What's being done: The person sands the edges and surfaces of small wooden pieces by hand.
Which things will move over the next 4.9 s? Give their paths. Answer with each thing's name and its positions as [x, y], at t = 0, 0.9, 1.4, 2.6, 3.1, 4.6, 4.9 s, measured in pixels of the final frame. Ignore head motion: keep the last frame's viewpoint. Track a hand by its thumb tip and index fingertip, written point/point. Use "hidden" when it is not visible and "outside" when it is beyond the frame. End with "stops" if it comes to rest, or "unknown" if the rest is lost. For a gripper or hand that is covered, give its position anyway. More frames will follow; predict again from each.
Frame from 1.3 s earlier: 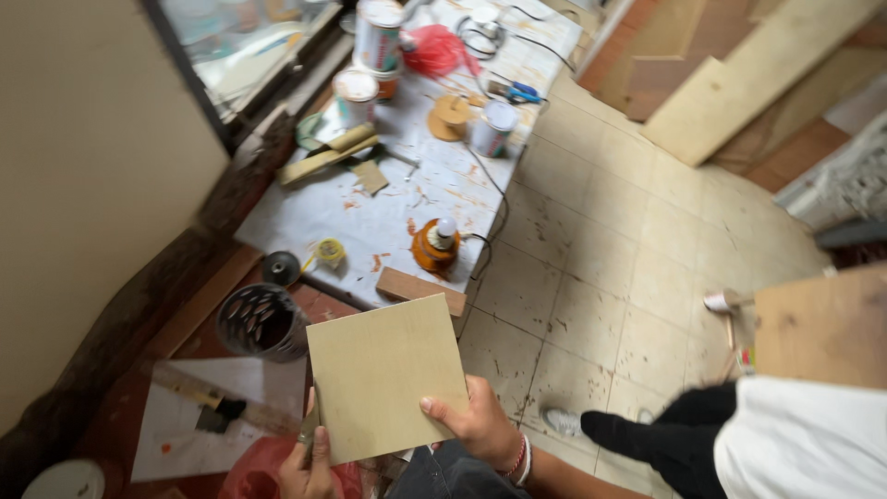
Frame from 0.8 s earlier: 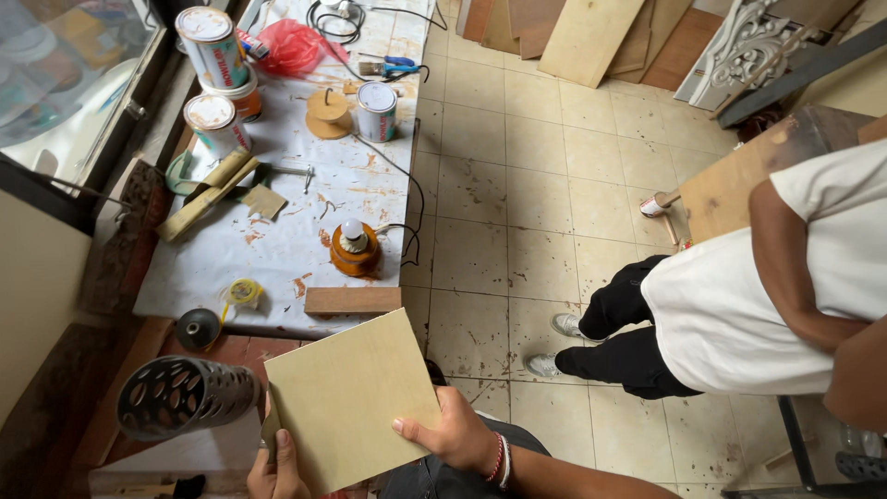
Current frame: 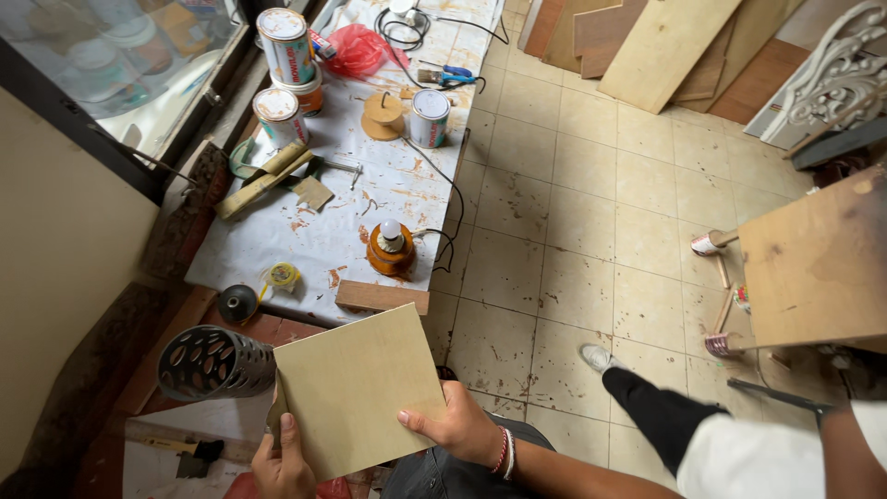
square plywood panel: [360, 391] [359, 385] [359, 376] [312, 450] [332, 364] [405, 302] [412, 339]
folded gray-green sandpaper: [276, 413] [283, 436] [285, 446] [214, 484] [273, 473] [373, 487] [341, 477]
left hand: [283, 416]/[280, 395] [290, 437]/[318, 446] [292, 443]/[294, 417] [238, 485]/[271, 472] [275, 476]/[288, 474] [355, 474]/[359, 479] [345, 465]/[333, 458]
right hand: [399, 417]/[402, 414] [393, 411]/[391, 405] [392, 405]/[403, 412] [351, 457]/[352, 442] [370, 399]/[379, 400] [441, 327]/[421, 330] [426, 357]/[400, 368]

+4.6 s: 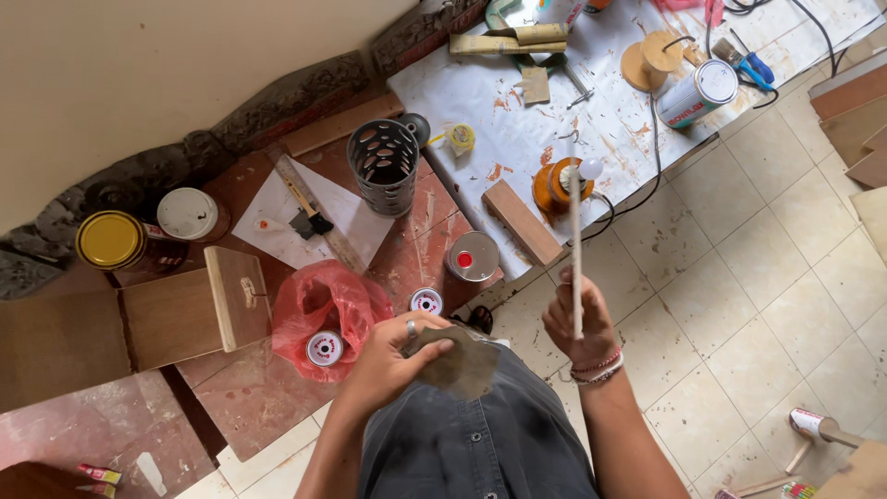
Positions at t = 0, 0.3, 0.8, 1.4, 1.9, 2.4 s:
square plywood panel: [577, 243] [559, 277] [530, 299] [499, 314] [424, 349] [461, 392]
folded gray-green sandpaper: [457, 360] [462, 335] [474, 311] [463, 319] [398, 351] [447, 413]
left hand: [452, 339]/[449, 345] [473, 329]/[464, 315] [488, 313]/[481, 300] [477, 317]/[470, 307] [410, 353]/[409, 333] [449, 393]/[444, 393]
right hand: [590, 289]/[567, 277] [557, 301]/[528, 291] [536, 312]/[517, 321] [519, 289]/[524, 275] [453, 311]/[459, 317] [457, 325]/[463, 322]

